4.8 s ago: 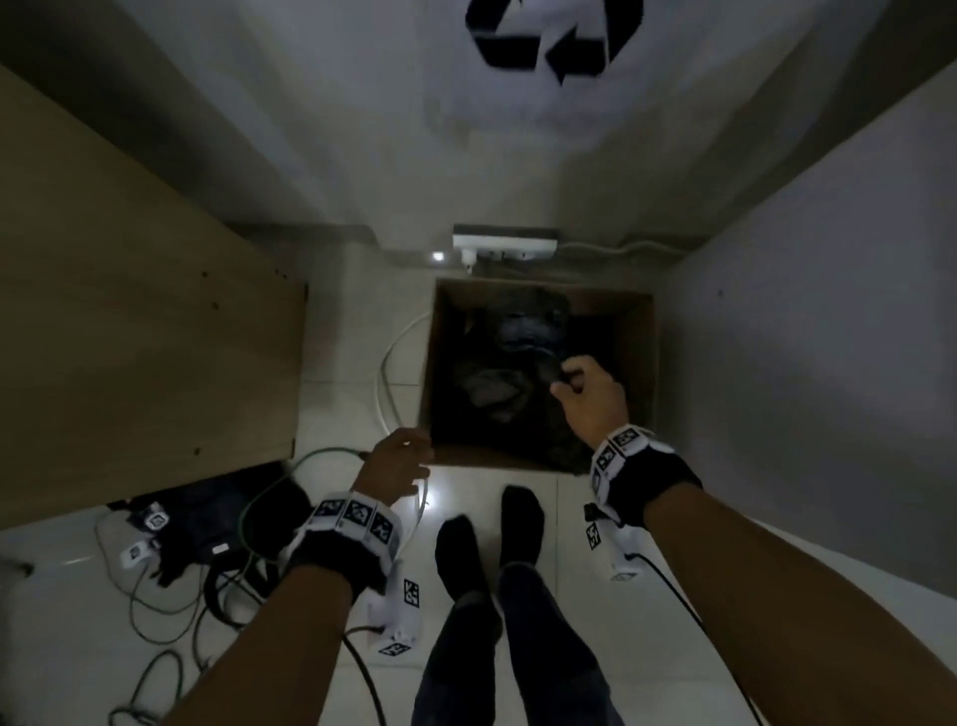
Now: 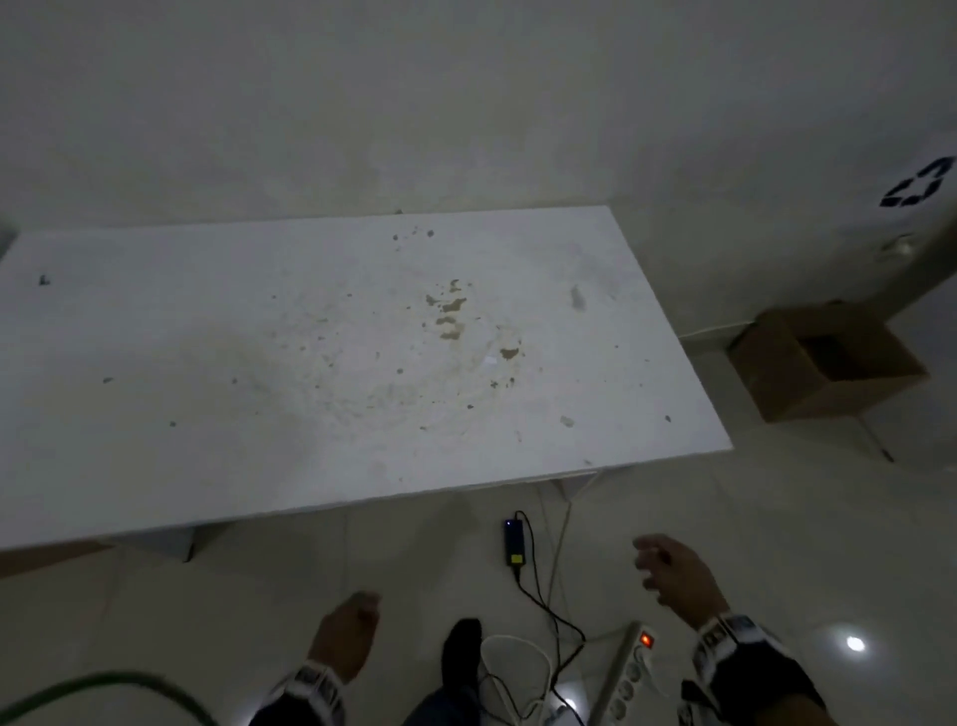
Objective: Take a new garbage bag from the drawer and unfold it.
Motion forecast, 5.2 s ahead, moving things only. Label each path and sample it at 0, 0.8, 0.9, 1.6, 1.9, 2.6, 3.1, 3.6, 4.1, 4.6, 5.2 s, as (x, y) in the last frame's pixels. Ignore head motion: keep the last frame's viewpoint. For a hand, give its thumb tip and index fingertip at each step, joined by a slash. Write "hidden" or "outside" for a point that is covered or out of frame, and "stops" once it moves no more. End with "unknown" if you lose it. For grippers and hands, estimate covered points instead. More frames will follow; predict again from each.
white desk drawer: hidden (561, 474) (561, 474) (561, 474) (562, 461) (583, 547) (582, 548) (579, 539) stops
empty dark gray garbage bag: hidden hidden hidden hidden hidden hidden (555, 506) (525, 490) (565, 532) (583, 657) (609, 586)
left hand: (391, 585)/(387, 584) (515, 474)/(509, 449) (516, 475)/(510, 452) (501, 481)/(490, 456) (502, 486)/(492, 459) (521, 544)/(507, 462) (521, 574)/(506, 466) (523, 575)/(507, 466) (520, 572)/(506, 466) (521, 570)/(506, 466) (515, 551)/(502, 464)
right hand: (647, 564)/(633, 557) (588, 472)/(592, 455) (584, 472)/(592, 455) (570, 456)/(571, 444) (556, 436)/(562, 443) (597, 513)/(607, 513) (592, 515)/(598, 504) (540, 508)/(557, 459) (605, 521)/(599, 513) (591, 621)/(594, 589) (567, 539)/(584, 533)

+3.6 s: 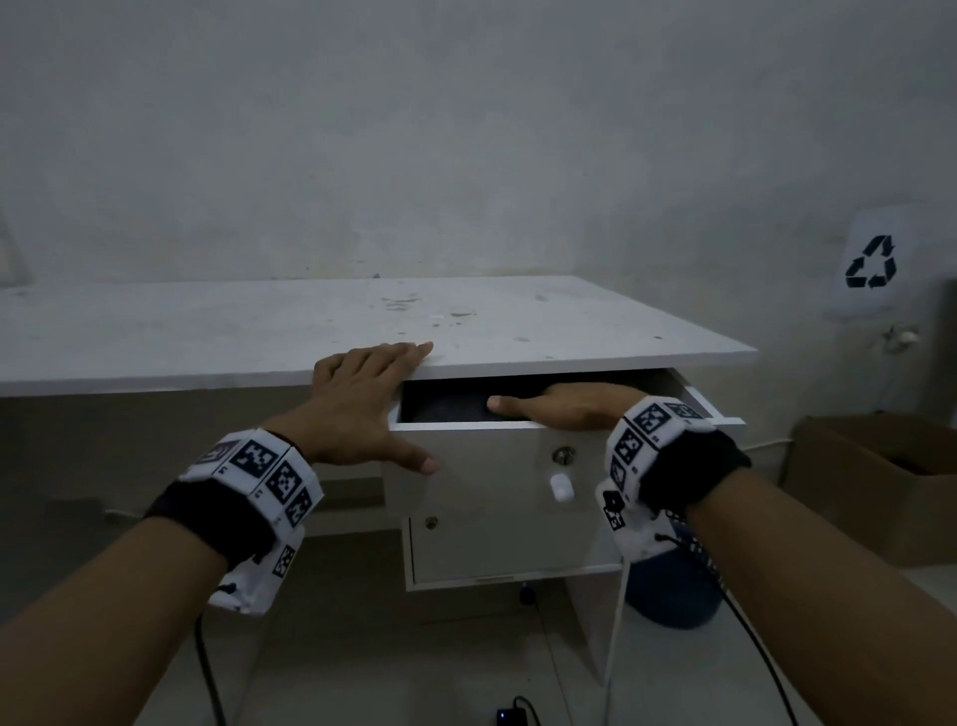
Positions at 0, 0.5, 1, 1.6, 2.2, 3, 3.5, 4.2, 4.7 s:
white desk drawer: (553, 467) (553, 467) (553, 467) (556, 459) (548, 416) (531, 402) (533, 403) (527, 396) hidden
empty dark gray garbage bag: (467, 407) (509, 382) (546, 543) (631, 580) (602, 543) (539, 509) (529, 511) (509, 501) (565, 483)
left hand: (442, 465)/(432, 340) (439, 467)/(431, 341) (443, 470)/(431, 345) (436, 451)/(427, 347) (439, 438)/(429, 352) (437, 438)/(424, 354) (434, 443)/(425, 356) (428, 440)/(426, 352) (437, 362)/(423, 347)
right hand: (481, 400)/(521, 405) (561, 333)/(570, 387) (535, 390)/(558, 427) (539, 488)/(571, 493) (549, 429)/(566, 427) (529, 404)/(545, 405) (533, 405)/(546, 425) (522, 396)/(538, 404) (541, 360)/(598, 391)

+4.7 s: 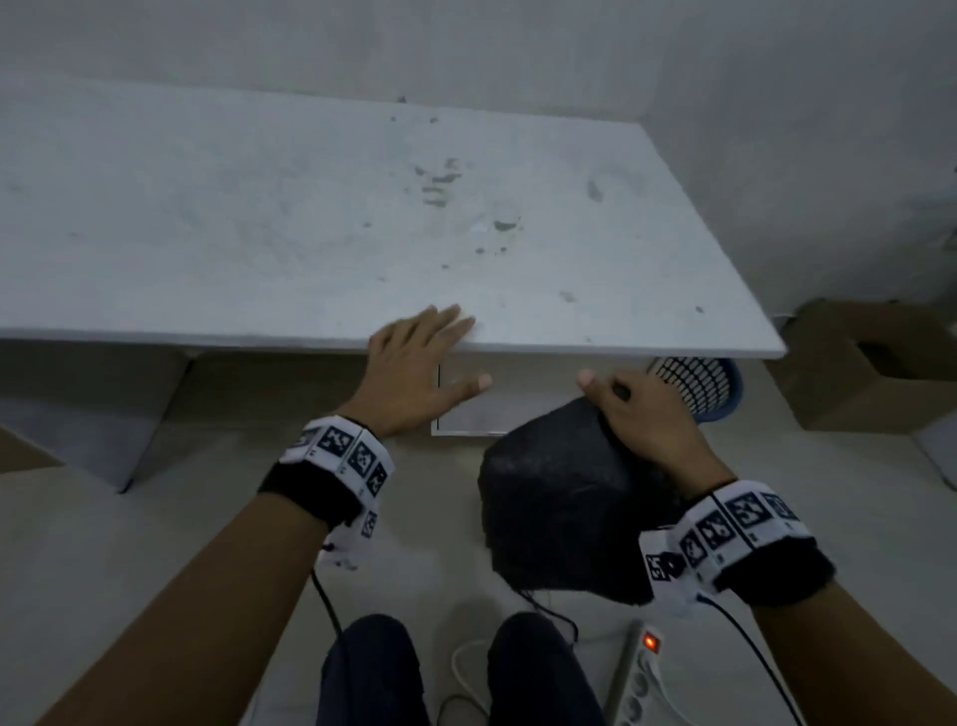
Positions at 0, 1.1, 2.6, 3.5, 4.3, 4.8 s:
empty dark gray garbage bag: (576, 501) (390, 145) (352, 142) (363, 109) (353, 153) (366, 186)
left hand: (489, 381)/(472, 324) (300, 128)/(284, 140) (294, 160)/(298, 187) (320, 81)/(334, 100) (293, 109)/(284, 118) (305, 172)/(305, 153)
right hand: (580, 375)/(622, 413) (369, 192)/(372, 203) (396, 110)/(411, 103) (361, 70)/(397, 113) (384, 161)/(394, 166) (464, 184)/(484, 174)

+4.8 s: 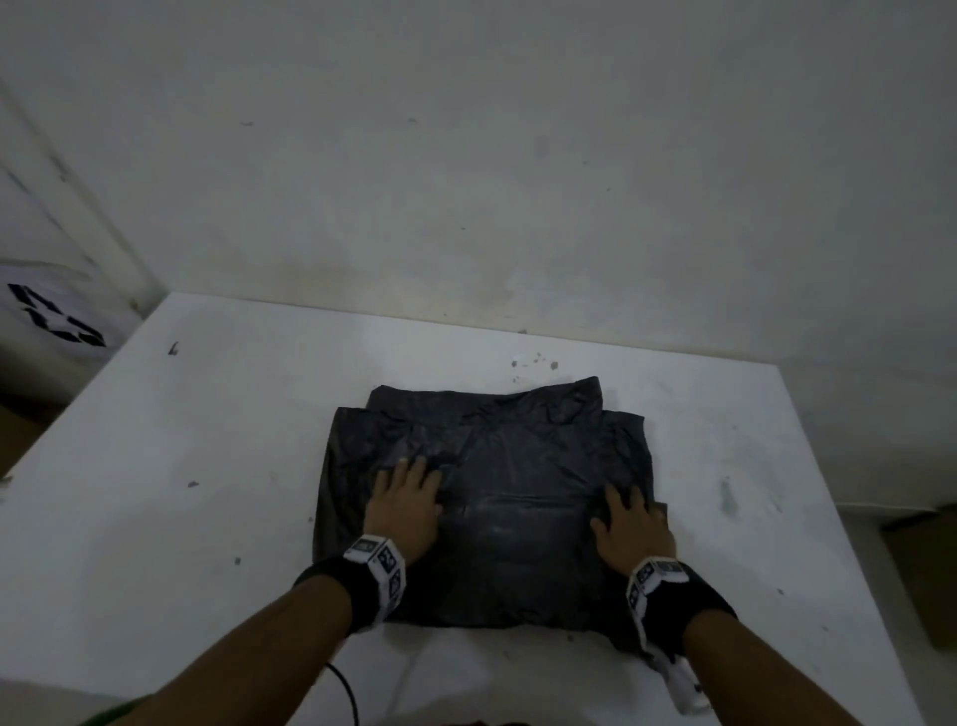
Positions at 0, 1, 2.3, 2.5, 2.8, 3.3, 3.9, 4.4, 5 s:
empty dark gray garbage bag: (493, 509) (428, 492) (510, 463) (510, 472) (506, 478) (506, 478) (510, 479) (450, 465) (436, 470)
left hand: (439, 506)/(438, 465) (533, 491)/(502, 513) (448, 407)/(445, 429) (510, 416)/(516, 434) (508, 443)/(509, 466) (499, 435)/(506, 447) (496, 446)/(495, 437) (314, 430)/(274, 384) (374, 497)/(351, 470)
right hand: (593, 515)/(611, 484) (511, 526)/(518, 536) (582, 419)/(581, 428) (500, 432)/(492, 454) (507, 461)/(515, 475) (497, 461)/(529, 470) (545, 431)/(583, 454) (563, 448)/(577, 398) (585, 521)/(606, 486)

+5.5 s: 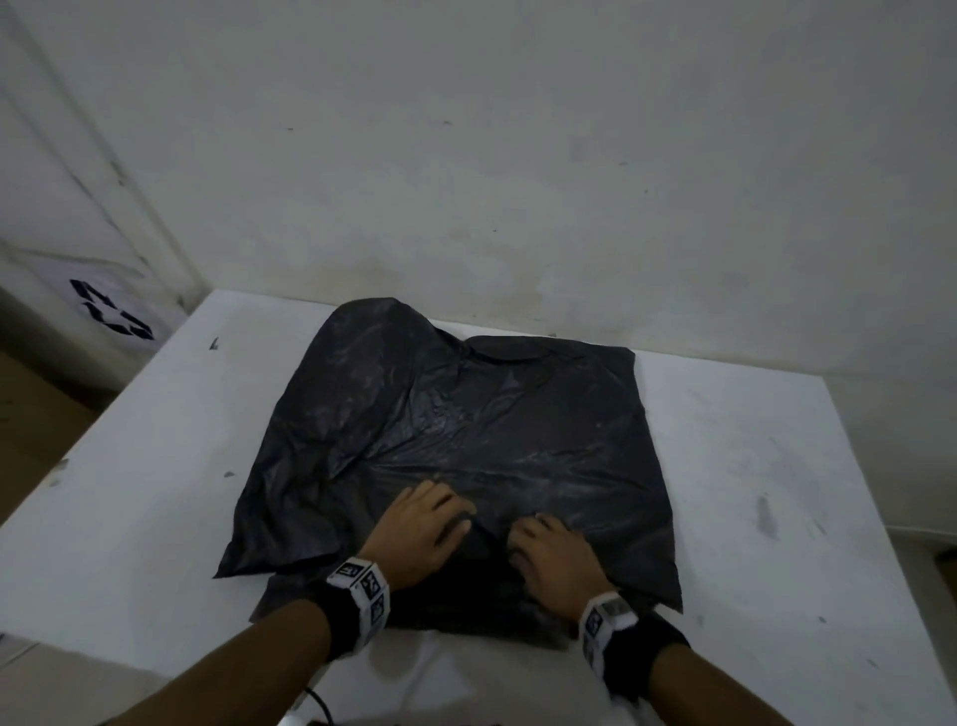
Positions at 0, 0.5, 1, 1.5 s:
empty dark gray garbage bag: (464, 467) (476, 495) (493, 479) (486, 459)
left hand: (468, 525)/(470, 516) (490, 485)/(495, 458) (455, 558)/(431, 498) (456, 481)/(443, 448)
right hand: (511, 559)/(511, 555) (590, 363)/(582, 379) (690, 292)/(674, 290) (695, 378)/(754, 342)

